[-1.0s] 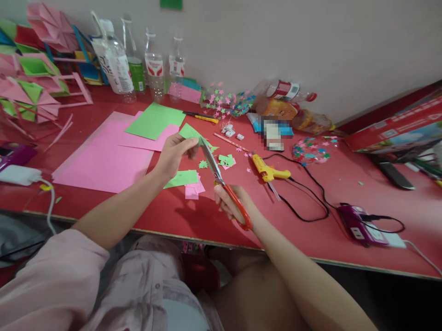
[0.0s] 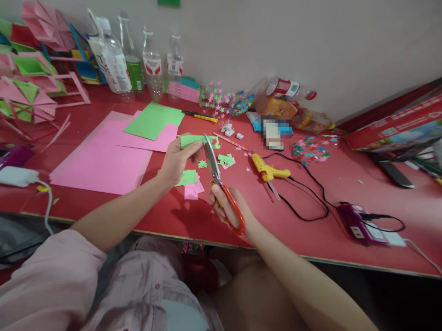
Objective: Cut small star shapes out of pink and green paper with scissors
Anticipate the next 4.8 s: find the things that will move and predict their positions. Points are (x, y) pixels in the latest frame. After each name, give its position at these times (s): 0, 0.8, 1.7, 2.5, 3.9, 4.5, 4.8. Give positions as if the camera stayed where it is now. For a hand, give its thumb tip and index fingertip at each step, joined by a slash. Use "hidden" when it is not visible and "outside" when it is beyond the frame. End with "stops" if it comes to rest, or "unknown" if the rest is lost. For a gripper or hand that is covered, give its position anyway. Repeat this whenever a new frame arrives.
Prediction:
small green paper piece with cut edges: (193, 141) (192, 140) (197, 125) (204, 127) (202, 127) stops
left hand: (203, 140)/(198, 149) (201, 140)/(198, 148) (196, 138)/(191, 142) (196, 140)/(194, 144) (195, 140)/(193, 145) (196, 140)/(192, 144) (199, 142)/(193, 148)

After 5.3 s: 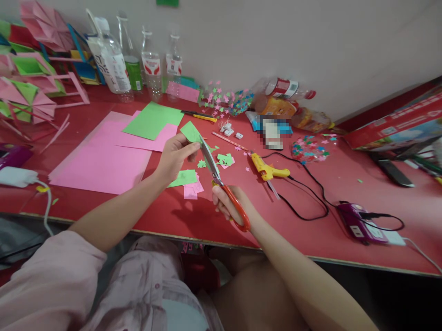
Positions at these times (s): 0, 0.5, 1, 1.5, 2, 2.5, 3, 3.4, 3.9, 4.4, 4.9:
red and yellow handled scissors: (218, 180) (218, 179) (219, 180) (218, 179) (220, 181) (219, 179) (206, 159) (203, 162) (210, 170) stops
small green paper piece with cut edges: (191, 132) (191, 132) (193, 129) (204, 127) (209, 137) (207, 137) (191, 119) (188, 125) (197, 135) stops
left hand: (199, 144)/(196, 146) (199, 143)/(195, 147) (195, 142)/(191, 146) (196, 140)/(194, 144) (197, 140)/(194, 146) (194, 140)/(189, 144) (181, 124)/(176, 129) (178, 130)/(175, 134) (184, 137)/(181, 141) stops
right hand: (209, 184)/(217, 202) (207, 184)/(219, 202) (207, 185)/(223, 201) (207, 186)/(222, 200) (209, 188)/(222, 200) (208, 184)/(220, 198) (198, 162)/(210, 183) (195, 165)/(208, 182) (204, 175)/(211, 189) stops

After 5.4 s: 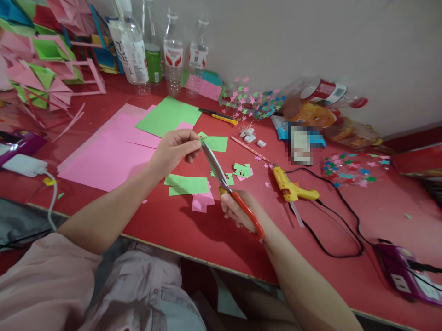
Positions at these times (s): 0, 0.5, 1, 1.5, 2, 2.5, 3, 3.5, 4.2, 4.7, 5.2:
red and yellow handled scissors: (227, 187) (226, 187) (225, 186) (225, 186) (227, 186) (225, 186) (225, 186) (226, 187) (234, 180) (258, 166) (266, 169)
small green paper piece with cut edges: (216, 143) (217, 145) (217, 145) (217, 145) (217, 140) (215, 134) (215, 133) (216, 135) (213, 142) (232, 174) (234, 176)
left hand: (200, 144)/(196, 148) (201, 146)/(196, 152) (200, 146)/(196, 151) (201, 146)/(198, 152) (203, 145)/(198, 147) (205, 146)/(200, 148) (205, 147)/(200, 148) (206, 147)/(199, 148) (208, 150)/(202, 151) (221, 181)/(216, 180) (214, 169)/(213, 171)
right hand: (217, 192)/(226, 208) (219, 191)/(225, 208) (217, 189)/(226, 208) (217, 189)/(227, 208) (217, 191)/(226, 208) (217, 191)/(224, 209) (216, 189)/(224, 209) (217, 190)/(224, 209) (220, 185)/(226, 201) (233, 175)/(242, 187) (239, 180)/(246, 186)

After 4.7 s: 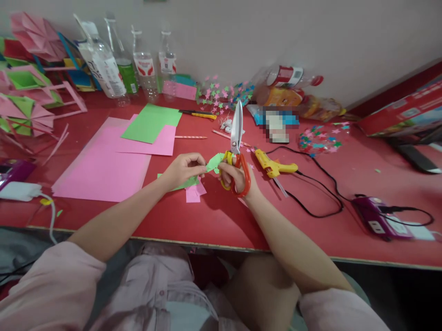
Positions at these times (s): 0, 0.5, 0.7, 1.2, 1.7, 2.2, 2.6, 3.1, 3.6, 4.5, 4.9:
red and yellow handled scissors: (236, 150) (244, 151) (245, 153) (233, 157) (238, 154) (254, 150) (241, 154) (228, 158) (216, 170) stops
small green paper piece with cut edges: (215, 162) (218, 163) (218, 166) (211, 171) (213, 170) (221, 161) (208, 162) (192, 146) (182, 132) stops
left hand: (207, 169)/(203, 170) (200, 161)/(199, 163) (198, 161)/(200, 165) (201, 155)/(202, 161) (208, 171)/(203, 173) (189, 148)/(189, 145) (216, 170)/(210, 175) (197, 151)/(194, 154) (187, 138)/(183, 141) (187, 142)/(183, 145) (188, 141)/(182, 146)
right hand: (217, 163)/(227, 172) (223, 165)/(230, 170) (222, 167)/(228, 169) (217, 173)/(223, 176) (219, 166)/(224, 174) (227, 161)/(232, 170) (218, 165)/(224, 177) (214, 168)/(225, 180) (203, 180)/(218, 187) (204, 179)/(216, 191) (203, 178)/(216, 191)

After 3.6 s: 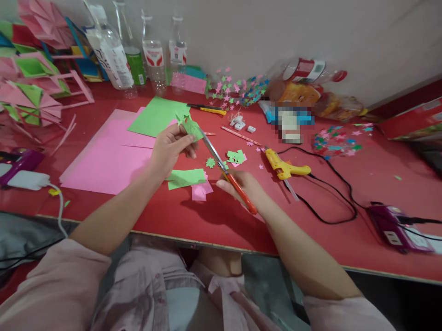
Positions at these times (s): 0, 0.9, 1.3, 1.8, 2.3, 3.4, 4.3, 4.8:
right hand: (211, 179)/(225, 187) (211, 178)/(223, 191) (211, 177)/(223, 190) (210, 176)/(222, 192) (210, 177)/(223, 192) (210, 178)/(226, 189) (213, 176)/(221, 193) (206, 181)/(214, 195)

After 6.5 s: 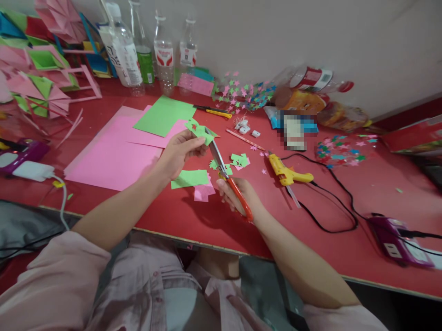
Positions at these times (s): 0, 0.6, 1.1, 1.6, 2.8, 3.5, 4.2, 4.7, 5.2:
small green paper piece with cut edges: (201, 131) (193, 126) (197, 122) (200, 124) (200, 124) (204, 125) (206, 129) stops
left hand: (204, 137)/(197, 141) (201, 129)/(195, 131) (200, 132)/(194, 136) (200, 134)/(196, 139) (199, 135)/(195, 141) (198, 134)/(192, 139) (200, 138)/(193, 142) stops

